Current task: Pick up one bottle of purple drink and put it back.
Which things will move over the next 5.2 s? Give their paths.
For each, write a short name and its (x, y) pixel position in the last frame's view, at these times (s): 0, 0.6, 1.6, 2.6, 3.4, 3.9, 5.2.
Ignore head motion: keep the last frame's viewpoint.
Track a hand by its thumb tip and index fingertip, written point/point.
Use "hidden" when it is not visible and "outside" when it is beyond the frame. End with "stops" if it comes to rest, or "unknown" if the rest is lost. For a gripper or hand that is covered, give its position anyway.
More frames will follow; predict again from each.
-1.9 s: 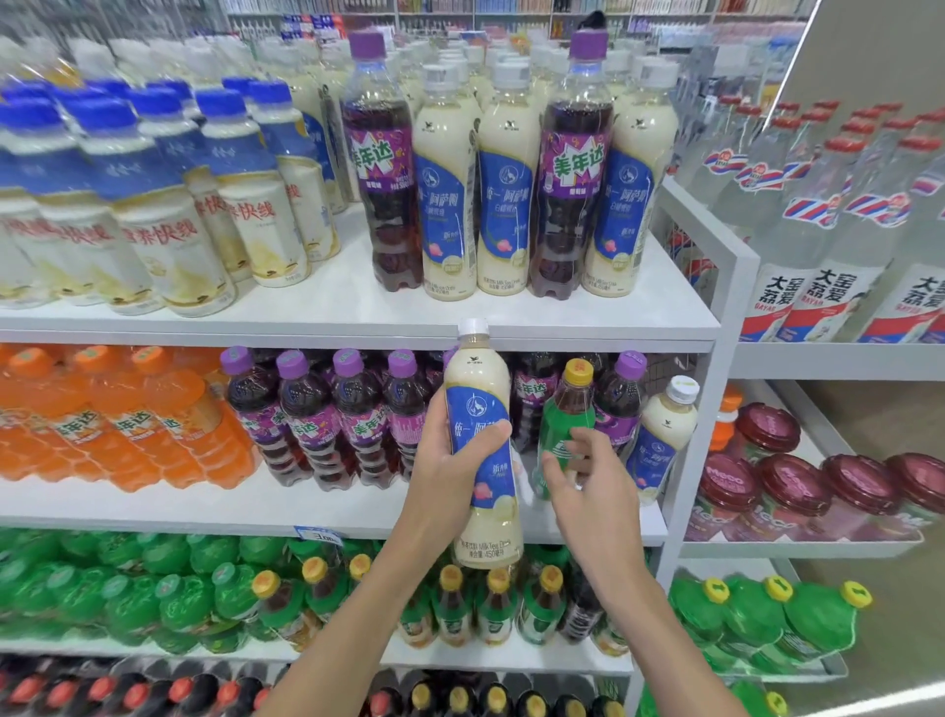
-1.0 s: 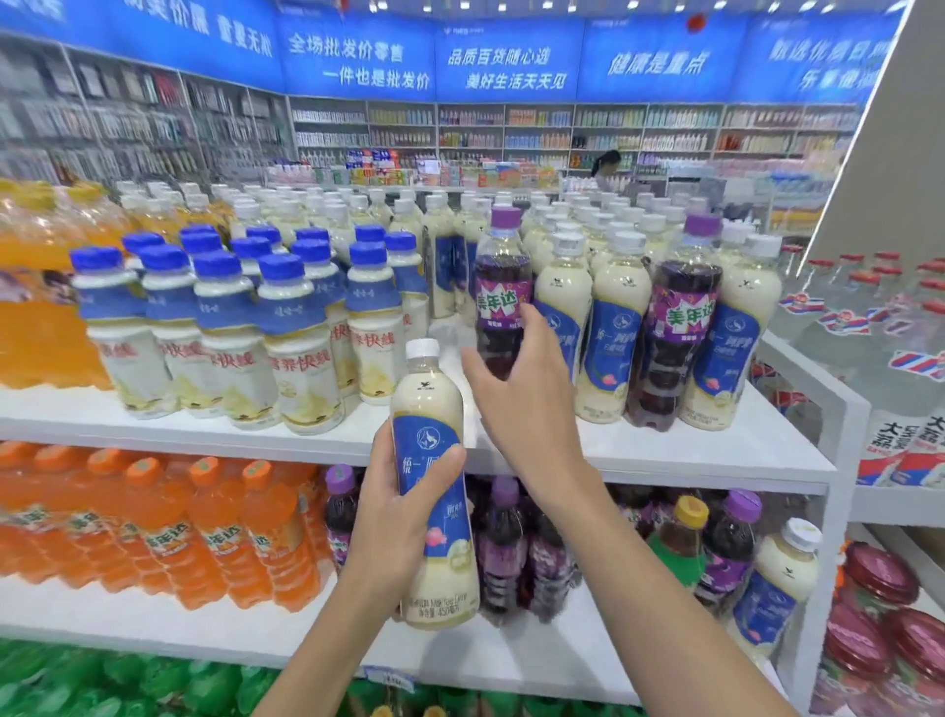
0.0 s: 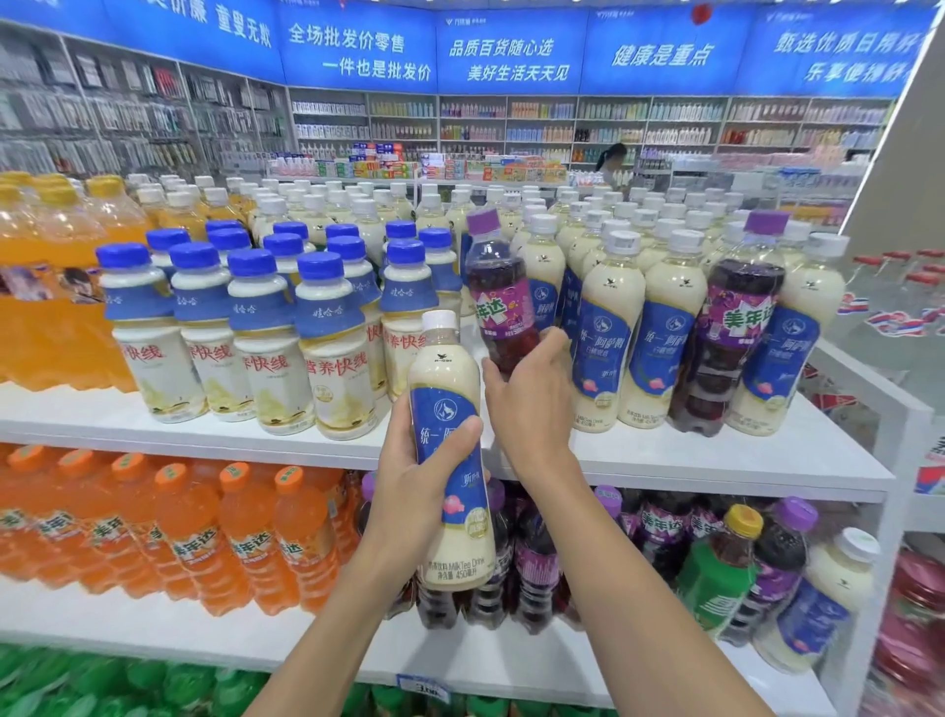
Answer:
cream milk tea bottle with blue label: (449, 455) (489, 454) (552, 366) (542, 328) stops
purple grape soda bottle: (503, 308) (575, 380) (734, 560) (689, 548) (719, 575) (693, 614) (652, 566)
left hand: (479, 424)/(460, 396) (526, 422)/(503, 395) (585, 353)/(560, 336) (559, 357)/(535, 319) (568, 366)/(535, 334) (554, 421)/(527, 386) (595, 636)/(576, 580)
right hand: (486, 356)/(540, 330) (543, 416)/(564, 393) (683, 565)/(699, 520) (638, 556)/(664, 521) (668, 586)/(693, 548) (643, 625)/(670, 579) (615, 602)/(658, 581)

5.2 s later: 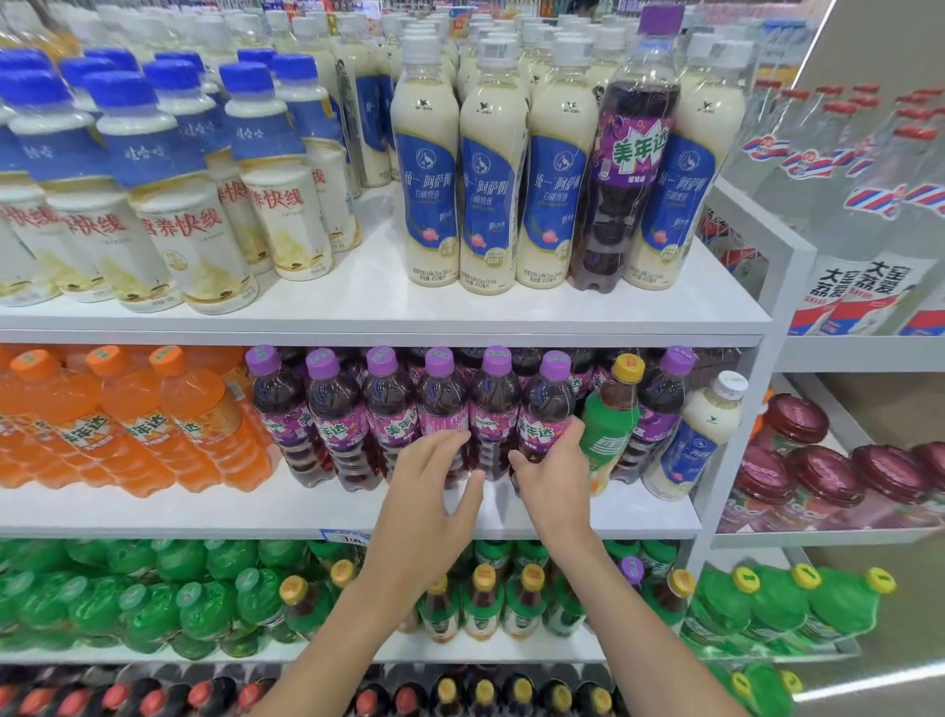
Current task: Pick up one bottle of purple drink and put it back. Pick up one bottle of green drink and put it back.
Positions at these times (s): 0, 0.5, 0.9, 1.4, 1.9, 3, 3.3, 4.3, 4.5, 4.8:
purple grape soda bottle: (543, 418) (544, 416) (544, 414) (485, 395) stops
green and orange soda bottle with yellow cap: (608, 421) (608, 421) (608, 421) (608, 421) (613, 412) (560, 466) (547, 471) (526, 472) (536, 467) (548, 465)
purple grape soda bottle: (654, 414) (654, 414) (654, 414) (654, 414) (654, 414) (647, 411) (635, 409) (596, 416) stops
left hand: (479, 477)/(467, 433) (476, 500)/(467, 461) (484, 491)/(473, 450) (630, 429)/(596, 375) (639, 441)/(600, 392) (593, 464)/(575, 426) (583, 469)/(563, 425) (563, 469)/(535, 425) (575, 465)/(548, 421) (589, 461)/(559, 421)
right hand: (515, 453)/(557, 434) (517, 443)/(554, 458) (527, 452)/(555, 462) (601, 518)/(613, 494) (634, 523)/(645, 497) (609, 452)/(654, 435) (603, 439)/(635, 438) (582, 456)/(592, 426) (619, 460)/(634, 439) (650, 468)/(660, 452)

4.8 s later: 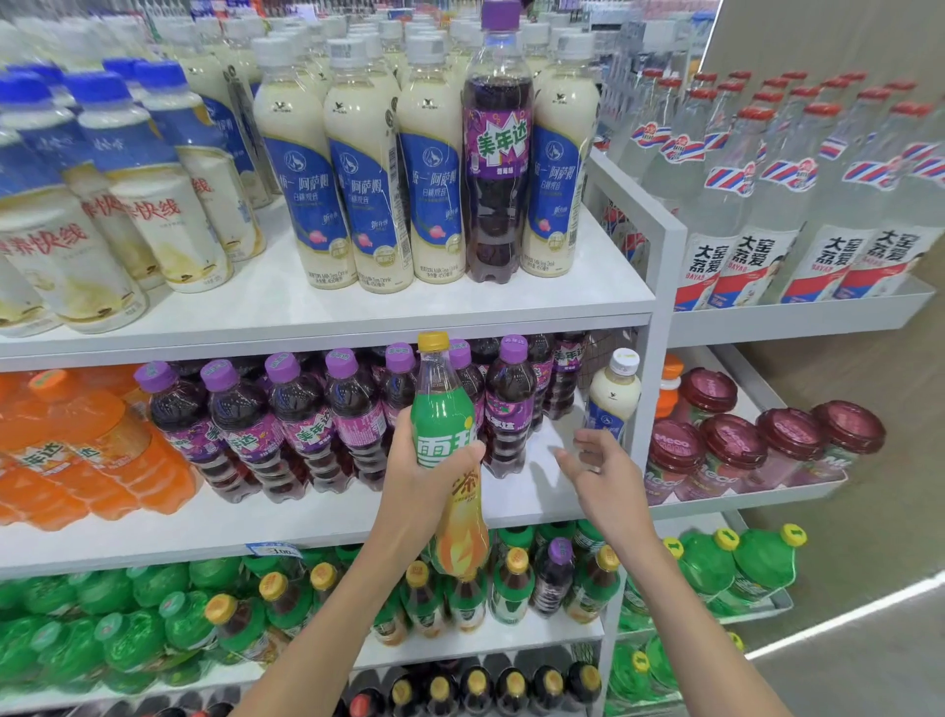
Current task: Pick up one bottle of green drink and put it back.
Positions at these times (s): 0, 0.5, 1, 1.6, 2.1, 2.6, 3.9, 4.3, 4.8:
green and orange soda bottle with yellow cap: (447, 455) (428, 442) (360, 572) outside outside outside (488, 715) outside outside
purple grape soda bottle: (552, 575) (552, 575) (552, 575) (552, 575) (552, 575) (556, 579) (551, 607) (589, 635) (650, 671)
left hand: (480, 447)/(456, 411) (443, 398)/(435, 394) (295, 528)/(369, 528) outside outside outside/(494, 677) (511, 685)/(486, 651) (517, 688)/(491, 655) (538, 684)/(515, 652)
right hand: (561, 449)/(574, 434) (535, 482)/(543, 467) (492, 575)/(501, 555) outside outside (555, 588)/(568, 562) (539, 621)/(555, 579) (594, 655)/(605, 600) (670, 637)/(620, 603)

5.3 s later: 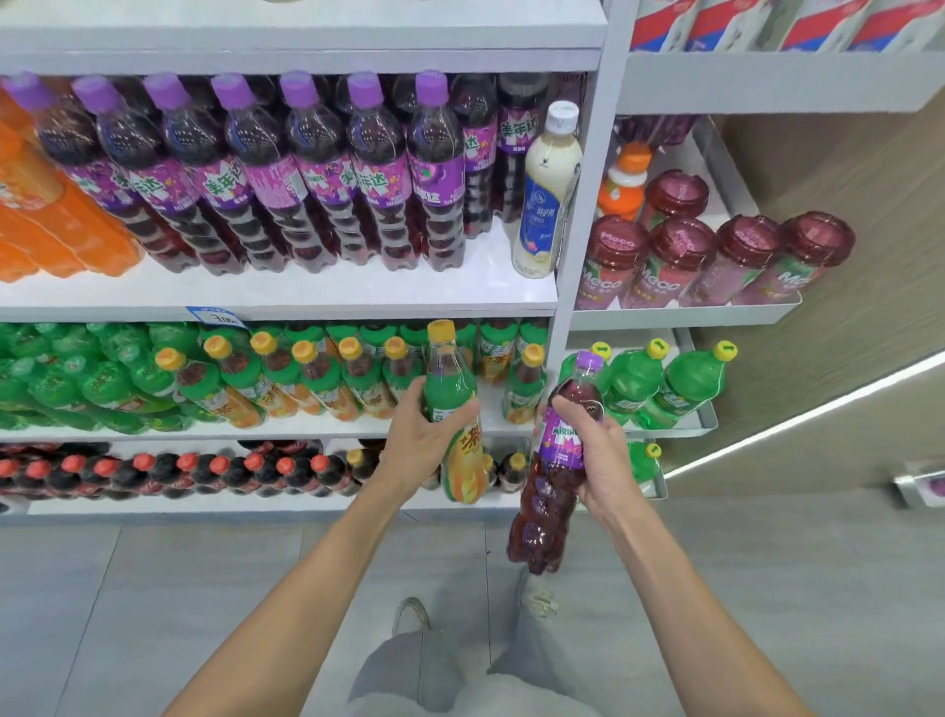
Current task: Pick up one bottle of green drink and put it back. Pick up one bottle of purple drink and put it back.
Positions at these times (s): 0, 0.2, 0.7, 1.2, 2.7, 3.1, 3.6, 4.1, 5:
green and orange soda bottle with yellow cap: (453, 414) (481, 397) (492, 389) (489, 378) stops
purple grape soda bottle: (560, 461) (580, 444) (569, 427) (576, 436) (503, 298) (457, 167) (482, 132) (470, 107) (414, 61)
left hand: (478, 405)/(454, 378) (510, 399)/(482, 373) (502, 401)/(496, 370) (499, 390)/(484, 353) (447, 358)/(438, 323) (434, 342)/(429, 304) (446, 303)/(435, 270) (449, 302)/(444, 268) (445, 301)/(448, 266)
right hand: (542, 409)/(552, 408) (554, 400)/(563, 402) (543, 399)/(555, 391) (548, 415)/(562, 403) (484, 274)/(515, 259) (454, 171)/(496, 142) (447, 169)/(483, 128) (455, 192)/(493, 126) (472, 173)/(503, 119)

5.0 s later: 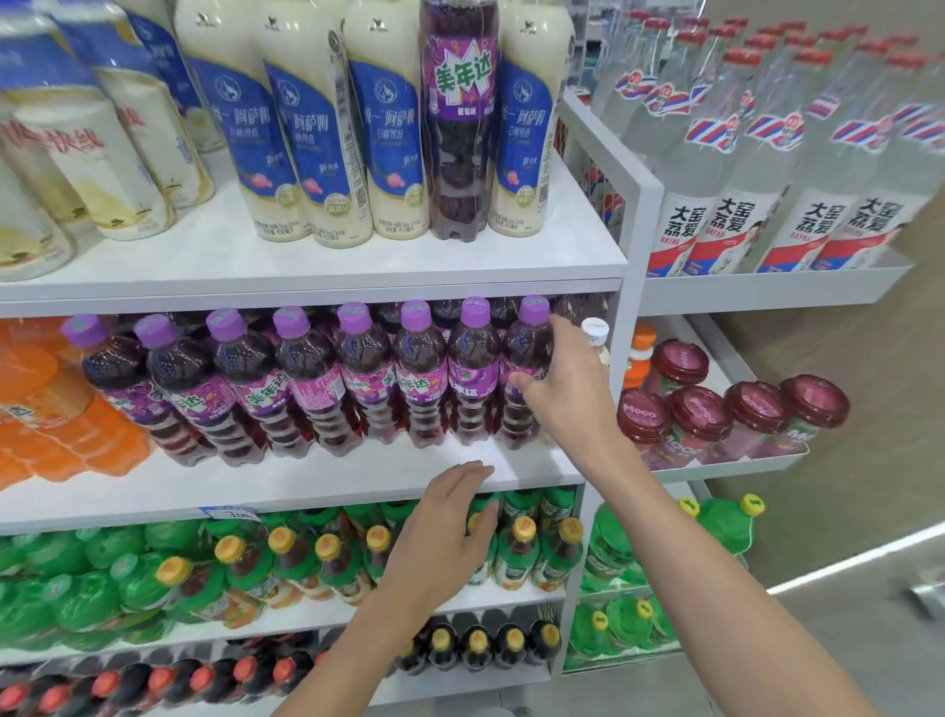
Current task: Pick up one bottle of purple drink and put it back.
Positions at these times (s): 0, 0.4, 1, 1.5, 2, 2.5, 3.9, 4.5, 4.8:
purple grape soda bottle: (524, 370) (525, 369) (470, 374) stops
cream milk tea bottle with blue label: (595, 342) (595, 342) (572, 382) (570, 379) (570, 391) (587, 395) (562, 329) (551, 266) (512, 187)
purple grape soda bottle: (459, 106) (459, 106) (459, 106) (459, 106) (459, 106) (459, 106) (471, 97) (425, 163) (378, 258)
left hand: (494, 501)/(490, 460) (488, 504)/(484, 462) (483, 506)/(477, 464) (481, 501)/(475, 460) (476, 491)/(472, 450) (480, 461)/(478, 422) (528, 19)/outside (478, 144)/(445, 140) (422, 220)/(394, 226)
right hand: (513, 376)/(538, 329) (517, 371)/(551, 320) (573, 384)/(602, 349) (555, 385)/(588, 334) (544, 407)/(577, 380) (558, 380)/(583, 355) (526, 306)/(550, 283) (526, 219)/(541, 211) (478, 168)/(518, 149)

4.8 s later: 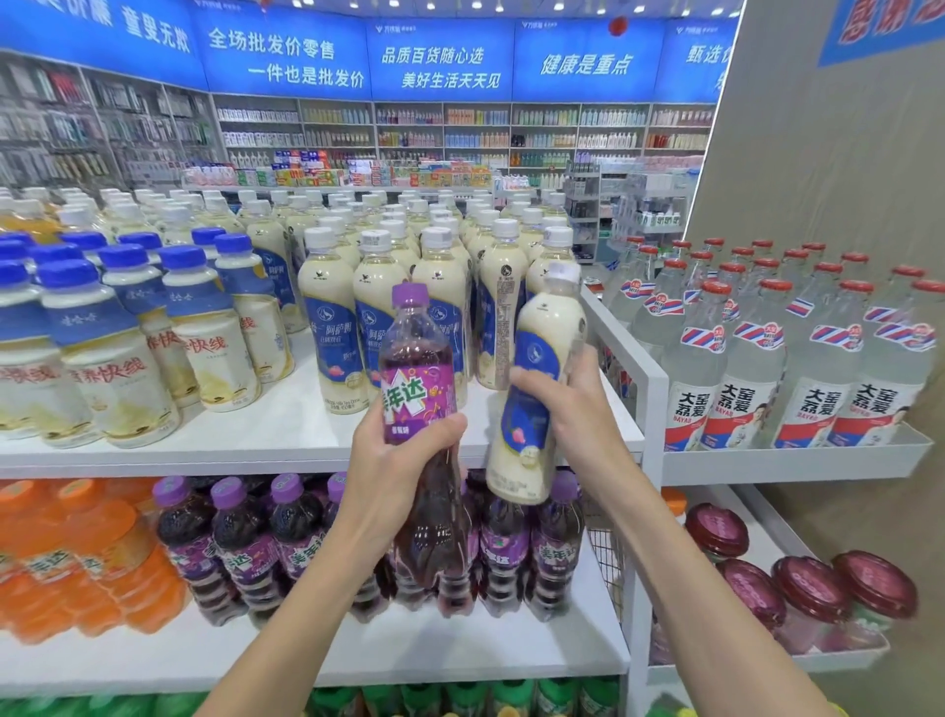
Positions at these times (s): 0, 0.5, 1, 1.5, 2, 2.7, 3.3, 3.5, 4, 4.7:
cream milk tea bottle with blue label: (536, 384) (491, 331) (490, 324) stops
purple grape soda bottle: (422, 435) (361, 473) (375, 499) (385, 499) (394, 511) (404, 516) (405, 524) (408, 526) (478, 532) (575, 594)
cream milk tea bottle with blue label: (554, 254) (554, 254) (554, 254) (554, 254) (554, 254) (547, 317) stops
left hand: (463, 422)/(439, 417) (392, 464)/(375, 449) (405, 489)/(391, 473) (416, 490)/(400, 474) (427, 506)/(409, 481) (441, 510)/(420, 482) (442, 515)/(421, 491) (447, 519)/(427, 492) (527, 548)/(499, 506) (639, 614)/(604, 570)
right hand: (508, 375)/(540, 358) (459, 329)/(515, 298) (453, 382)/(515, 346) (466, 380)/(514, 355) (473, 373)/(520, 341) (519, 372)/(566, 351) (525, 373)/(541, 348) (525, 377)/(538, 349) (562, 472)/(567, 432) (670, 661)/(664, 627)

